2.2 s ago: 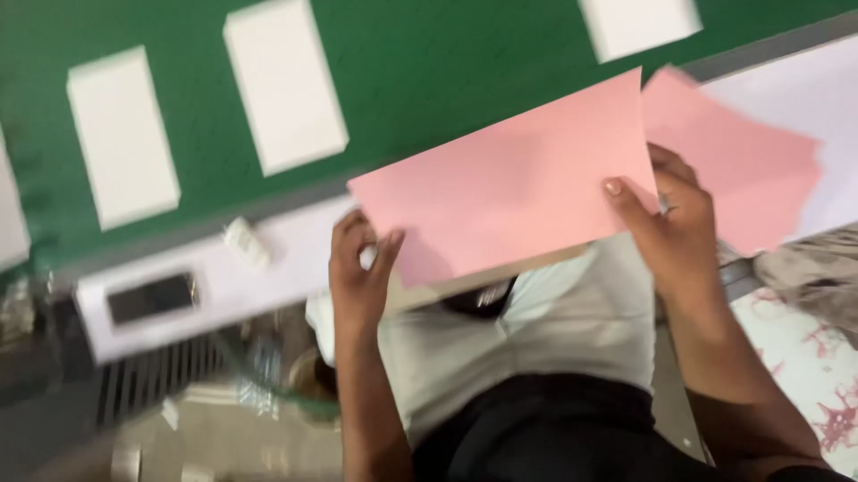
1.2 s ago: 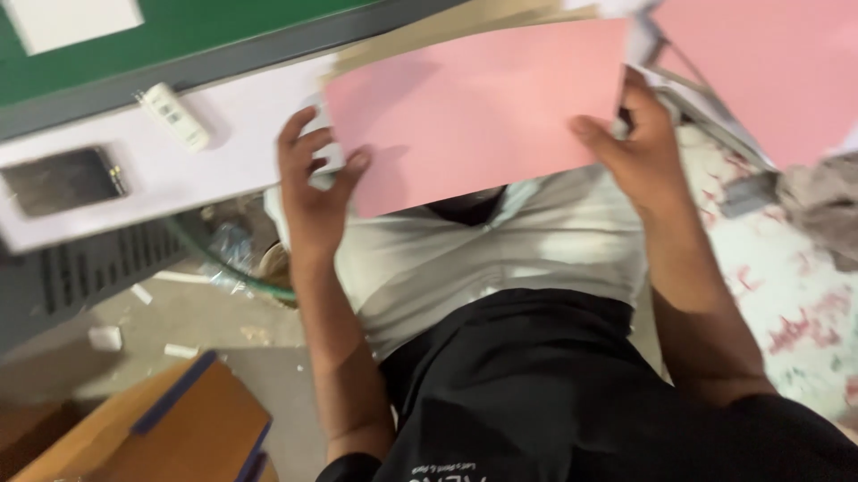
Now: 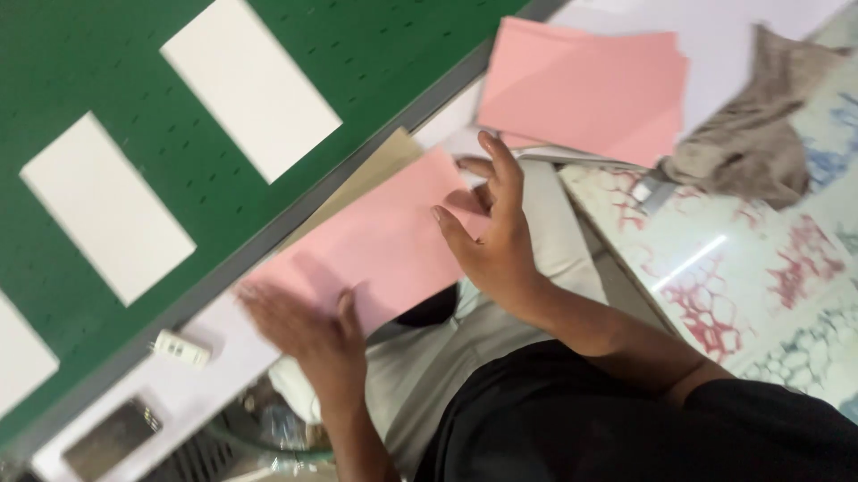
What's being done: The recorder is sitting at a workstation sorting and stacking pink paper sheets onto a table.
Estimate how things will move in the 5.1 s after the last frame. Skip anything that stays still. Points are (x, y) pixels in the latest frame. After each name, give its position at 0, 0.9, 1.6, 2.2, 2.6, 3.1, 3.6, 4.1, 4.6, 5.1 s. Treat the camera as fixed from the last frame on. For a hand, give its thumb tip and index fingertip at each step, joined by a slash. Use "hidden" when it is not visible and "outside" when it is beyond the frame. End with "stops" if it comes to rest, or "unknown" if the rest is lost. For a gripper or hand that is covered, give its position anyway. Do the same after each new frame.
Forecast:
pink paper sheet: (369, 248) (603, 134) (603, 134) (603, 134) (603, 134) (603, 134) (603, 134) (603, 134) (603, 134) hidden
pink sheet with white back: (251, 88) (251, 88) (304, 165) (363, 239) (363, 269) (384, 258) (361, 255) (374, 250) (407, 243) (614, 143)
left hand: (358, 288)/(275, 277) (338, 299)/(298, 277) (329, 280)/(305, 259) (293, 322)/(284, 322) (309, 345)/(297, 346) (319, 340)/(302, 342) (313, 339)/(278, 340) (351, 313)/(302, 284) (332, 301)/(247, 309) (348, 289)/(301, 275)
right hand: (440, 211)/(489, 137) (667, 86)/(737, 51) (345, 178)/(359, 166) (460, 193)/(461, 182) (443, 226)/(456, 221) (457, 220)/(465, 212) (445, 214)/(457, 168) (405, 237)/(434, 168) (489, 202)/(519, 148) (527, 119)/(559, 63)

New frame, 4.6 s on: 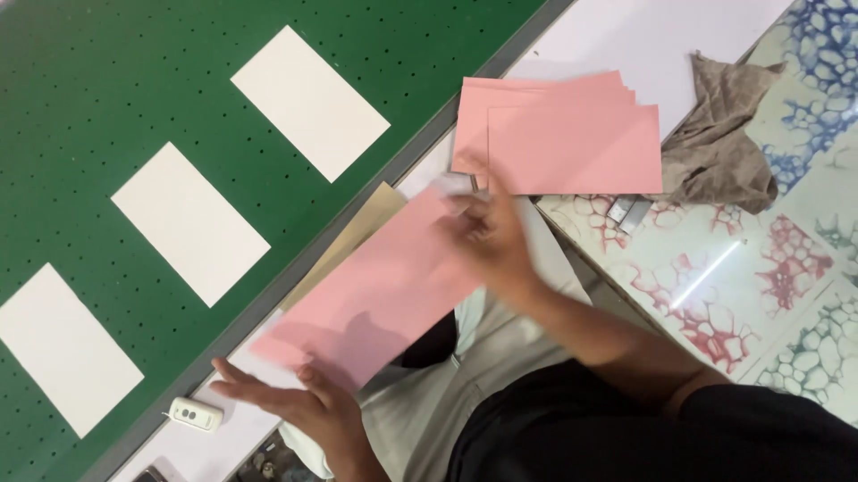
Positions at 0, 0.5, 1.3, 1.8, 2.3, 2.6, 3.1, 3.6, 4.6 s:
pink sheet with white back: (375, 281) (556, 153) (534, 145) (534, 145) (534, 145) (534, 145) (534, 145) (534, 145) hidden
pink sheet with white back: (310, 103) (310, 103) (354, 289) (338, 312) (333, 307) (325, 313) (332, 315) (335, 308) (525, 145)
left hand: (311, 351)/(227, 373) (328, 335)/(279, 329) (299, 346)/(291, 338) (314, 375)/(304, 374) (306, 376)/(290, 373) (302, 381)/(287, 378) (309, 376)/(277, 375) (293, 390)/(215, 397) (334, 333)/(261, 330)
right hand: (447, 228)/(466, 173) (474, 144)/(490, 89) (451, 255)/(441, 239) (403, 249)/(416, 238) (418, 235)/(434, 225) (408, 244)/(422, 235) (415, 258)/(435, 234) (418, 247)/(427, 187) (584, 132)/(642, 76)

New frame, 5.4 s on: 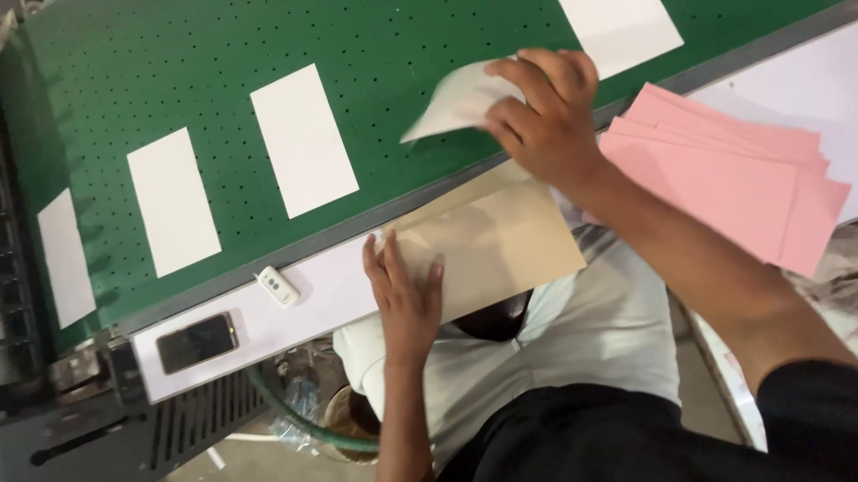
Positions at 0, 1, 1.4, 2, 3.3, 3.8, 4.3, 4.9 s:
pink sheet with white back: (463, 102) (480, 225) (463, 229) (453, 232) (477, 206) (671, 163) (663, 175) (663, 175)
pink sheet with white back: (304, 139) (304, 139) (304, 139) (304, 139) hidden hidden hidden (502, 220)
left hand: (439, 266)/(391, 233) (395, 283)/(386, 279) (381, 287)/(370, 282) (379, 286)/(369, 283) (407, 226)/(351, 212) (402, 232)/(359, 211) (411, 243)/(379, 223) (407, 279)/(408, 278)
right hand: (486, 130)/(500, 123) (551, 216)/(558, 210) (538, 217)/(550, 212) (529, 219)/(544, 218) (572, 189)/(616, 143) (678, 151)/(742, 120) unknown

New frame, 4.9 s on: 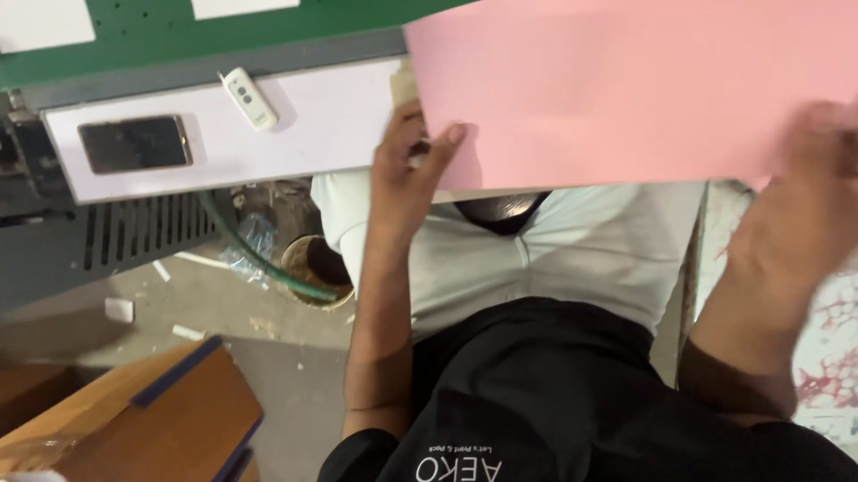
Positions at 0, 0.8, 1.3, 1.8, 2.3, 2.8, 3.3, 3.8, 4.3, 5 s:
pink sheet with white back: (623, 94) (550, 102) (523, 97) (515, 100) (521, 92) (530, 92) (597, 104) (821, 115) stops
pink sheet with white back: (245, 8) (245, 8) (245, 8) (245, 8) (245, 8) (245, 8) (245, 8) (245, 8) outside (578, 92)
left hand: (463, 129)/(459, 130) (439, 149)/(419, 128) (427, 147)/(413, 128) (419, 153)/(396, 118) (411, 135)/(345, 69) (552, 138)/(565, 68) (475, 120)/(421, 64) (483, 114)/(441, 55) (499, 190)/(472, 109) (438, 134)/(428, 136)
right hand: (793, 111)/(787, 103) (644, 119)/(651, 123) (628, 116)/(638, 119) (600, 131)/(652, 93) (491, 91)/(566, 9) (567, 89)/(674, 14) (664, 112)/(770, 57) (799, 103)/outside outside (689, 106)/(694, 100)

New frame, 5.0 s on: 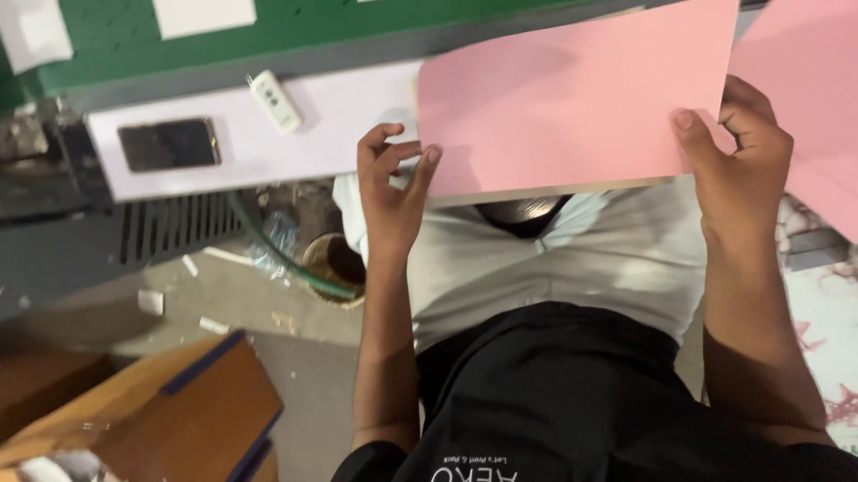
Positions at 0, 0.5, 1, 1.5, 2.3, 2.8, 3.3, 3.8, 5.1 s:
pink sheet with white back: (570, 104) (553, 117) (535, 109) (523, 113) (547, 109) (601, 101) (834, 96) (829, 102) (829, 102)
pink sheet with white back: outside outside outside outside outside outside outside hidden (515, 133)
left hand: (435, 151)/(426, 153) (432, 166)/(418, 158) (419, 164)/(401, 154) (412, 164)/(398, 155) (480, 113)/(462, 54) (510, 107)/(450, 43) (482, 115)/(452, 60) (473, 113)/(448, 70) (425, 185)/(412, 167)
right hand: (684, 114)/(690, 106) (645, 126)/(652, 124) (627, 123)/(634, 124) (616, 123)/(627, 125) (506, 115)/(564, 48) (656, 107)/(774, 55) outside unknown

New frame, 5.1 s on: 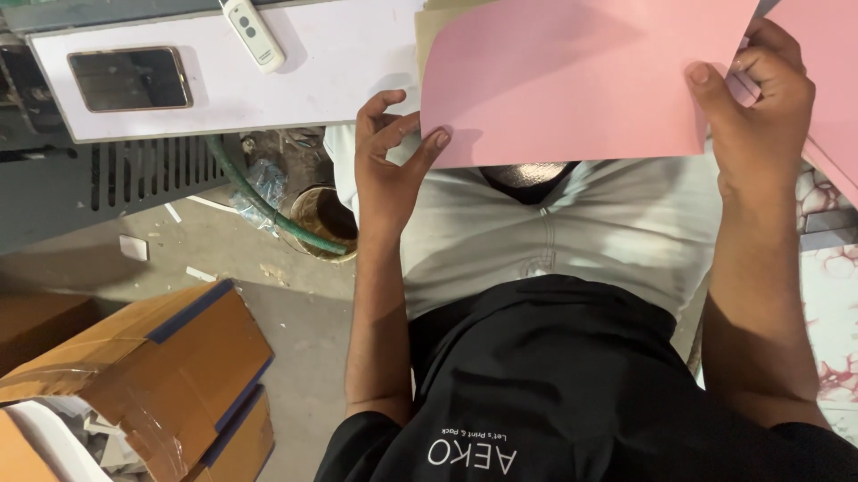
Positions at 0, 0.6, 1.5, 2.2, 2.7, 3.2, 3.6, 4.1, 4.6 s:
pink sheet with white back: (576, 83) (595, 47) (673, 26) outside outside stops
pink sheet with white back: outside outside outside outside outside (749, 41) (623, 88) (574, 82) (559, 72)
left hand: (451, 137)/(438, 114) (446, 122)/(432, 96) (496, 68)/(445, 2) (519, 75)/(493, 18) (507, 77)/(486, 27) (465, 65)/(454, 47) (454, 129)/(442, 122) (427, 135)/(416, 122) (428, 133)/(412, 118)
right hand: (688, 68)/(699, 71) (677, 60)/(693, 62) (633, 59)/outside outside outside outside/(850, 99) (718, 104)/(729, 99) (669, 105)/(687, 98) (654, 101)/(676, 99)

